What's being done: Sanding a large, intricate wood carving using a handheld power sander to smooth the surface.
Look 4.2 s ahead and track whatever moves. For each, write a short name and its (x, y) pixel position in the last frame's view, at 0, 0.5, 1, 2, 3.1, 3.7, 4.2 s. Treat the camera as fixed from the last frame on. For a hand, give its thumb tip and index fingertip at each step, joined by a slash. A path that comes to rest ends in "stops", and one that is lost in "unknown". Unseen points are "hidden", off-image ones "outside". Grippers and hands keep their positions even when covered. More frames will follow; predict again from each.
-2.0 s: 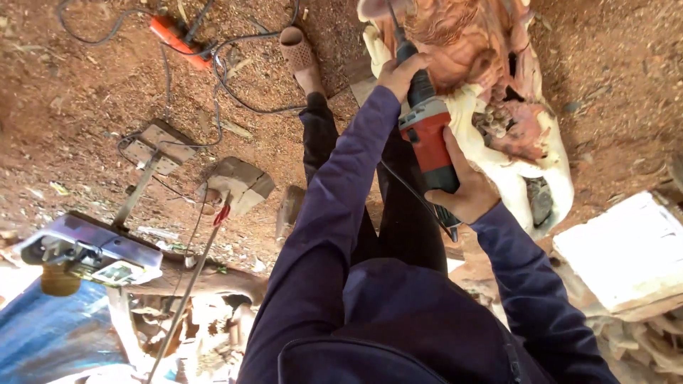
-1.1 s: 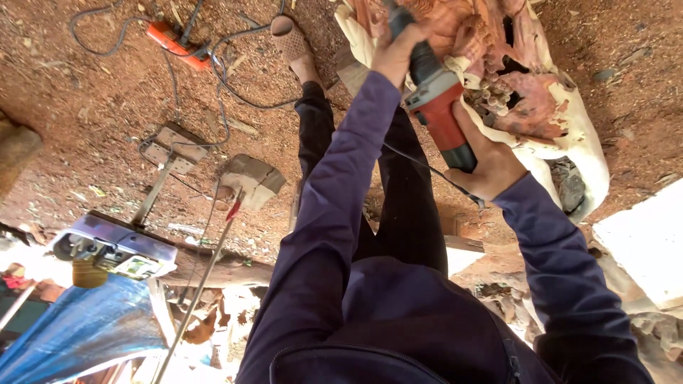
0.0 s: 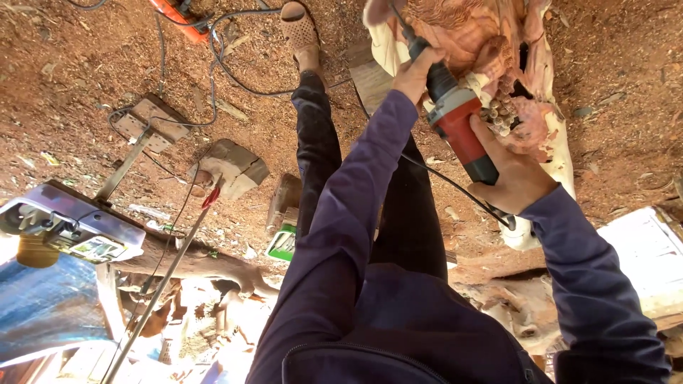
red and black power sander: (454, 108) (464, 106) (474, 118) (451, 152) (510, 169) (522, 163) (520, 172)
left hand: (443, 53)/(445, 59) (442, 55)/(448, 64) (443, 75)/(448, 84) (435, 97)/(440, 102) (497, 110)/(497, 111) (503, 105)/(504, 114) (494, 118)/(494, 124)
right hand: (471, 189)/(475, 117) (488, 181)/(485, 110) (521, 182)/(498, 115) (463, 222)/(466, 162) (530, 246)/(531, 178) (547, 238)/(549, 168) (556, 245)/(547, 175)

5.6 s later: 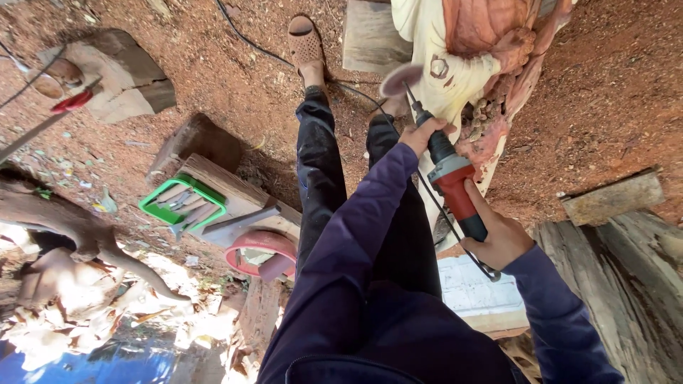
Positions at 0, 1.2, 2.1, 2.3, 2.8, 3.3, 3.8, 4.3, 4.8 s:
red and black power sander: (451, 173) (458, 123) (484, 66) (470, 81) (476, 74) (492, 86) (489, 74) (488, 77) (483, 63)
left hand: (451, 119)/(451, 124) (457, 59)/(450, 70) outside/(446, 1) (458, 9)/(449, 33) outside/(450, 22) (475, 15)/(456, 42) (472, 5)/(452, 29) (468, 6)/(446, 33) outside/(456, 12)
right hand: (462, 242)/(467, 182) (468, 198)/(480, 135) (488, 152)/(507, 77) (488, 171)/(494, 93) (488, 167)/(498, 85) (516, 171)/(517, 94) (517, 159)/(511, 83) (519, 156)/(508, 82) (502, 148)/(504, 71)

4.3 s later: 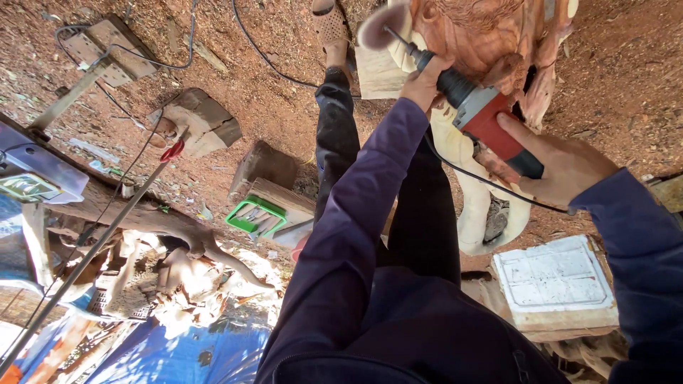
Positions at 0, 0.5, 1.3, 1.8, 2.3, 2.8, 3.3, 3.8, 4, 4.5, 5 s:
red and black power sander: (481, 111) (471, 103) (460, 75) (437, 70) (434, 54) (434, 98) (452, 93) (457, 75) (453, 75) (455, 53) (446, 53)
left hand: (451, 56)/(442, 72) (449, 45)/(446, 56) (463, 0)/(440, 9) outside/(431, 8) outside (454, 22)/(448, 38) (467, 14)/(460, 22) outside/(460, 23) outside/(455, 18) outside outside/(469, 15)
right hand: (520, 181)/(502, 113) (499, 176)/(492, 109) (459, 162)/(479, 84) (438, 158)/(452, 79) (406, 145)/(449, 72) (410, 189)/(450, 112) (429, 194)/(465, 115) (433, 166)/(474, 80) (423, 158)/(469, 78) (410, 148)/(467, 73) (402, 132)/(459, 63)

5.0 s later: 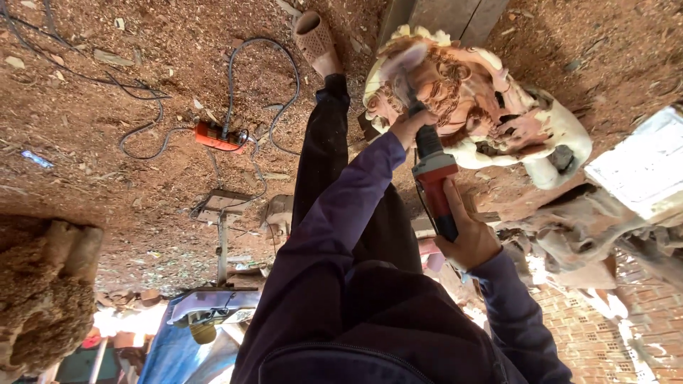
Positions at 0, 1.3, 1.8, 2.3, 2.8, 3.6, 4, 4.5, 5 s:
red and black power sander: (434, 169) (390, 161) (405, 167) (437, 156) (454, 157) (442, 169) (430, 184) (401, 188) (422, 195)
left hand: (435, 117)/(434, 119) (418, 116)/(405, 117) (429, 122)/(412, 110) (463, 116)/(438, 106) (480, 118)/(442, 107) (459, 130)/(448, 127) (457, 151)/(429, 145) (433, 160)/(410, 155) (444, 160)/(426, 156)
right hand: (436, 238)/(445, 183) (370, 215)/(401, 174) (393, 232)/(425, 185) (422, 223)/(458, 172) (445, 222)/(461, 166) (428, 234)/(456, 182) (413, 249)/(440, 195) (373, 252)/(401, 206) (405, 253)/(431, 206)

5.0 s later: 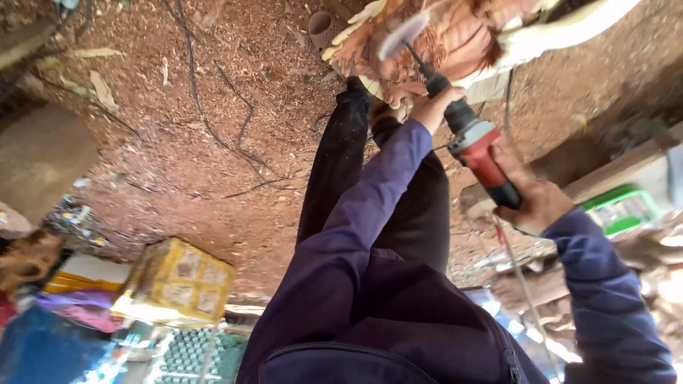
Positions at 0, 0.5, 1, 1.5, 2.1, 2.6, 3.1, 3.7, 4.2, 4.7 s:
red and black power sander: (474, 141) (512, 123) (525, 117) (550, 83) (556, 44) (534, 55) (544, 68) (578, 69) (652, 45) (667, 47)
left hand: (461, 91)/(460, 95) (475, 87)/(473, 88) (478, 91)/(487, 82) (493, 58)/(502, 36) (489, 40)/(494, 30) (474, 48)/(476, 31) (483, 58)/(490, 36) (517, 66)/(527, 55) (578, 16)/(585, 7) (584, 31)/(597, 20)
right hand: (500, 213)/(498, 144) (567, 179)/(537, 126) (593, 161)/(548, 114) (630, 132)/(578, 81) (671, 58)/(583, 34) (640, 77)/(553, 57) (644, 95)/(563, 70) outside/(603, 64) outside outside

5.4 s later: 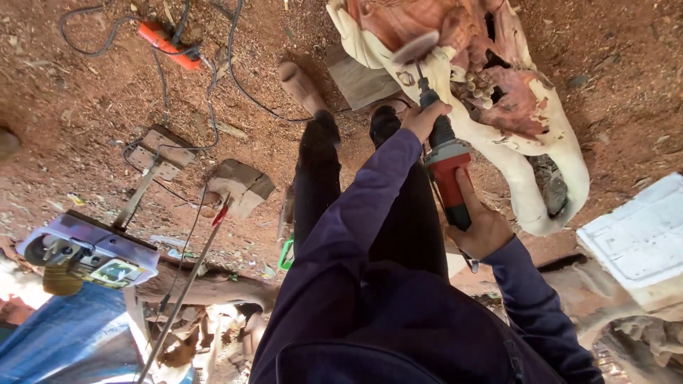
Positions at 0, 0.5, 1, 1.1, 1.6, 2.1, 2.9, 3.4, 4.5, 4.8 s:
red and black power sander: (447, 158) (404, 155) (325, 124) (317, 122) (314, 128) (347, 144) (338, 127) (324, 134) (335, 94) (345, 47)
left hand: (452, 107)/(447, 115) (432, 115)/(415, 116) (371, 106)/(351, 97) (365, 106)/(346, 98) (353, 101)/(339, 98) (388, 119)/(372, 113) (381, 112)/(367, 97) (371, 122)/(364, 98) (384, 122)/(382, 98) (386, 78)/(390, 57)
right hand: (451, 229)/(460, 173) (381, 224)/(416, 172) (265, 160)/(329, 143) (266, 151)/(330, 134) (265, 178)/(320, 151) (297, 184)/(347, 161) (275, 163)/(330, 145) (270, 172)/(318, 151) (255, 72)/(309, 98) (270, 6)/(323, 59)

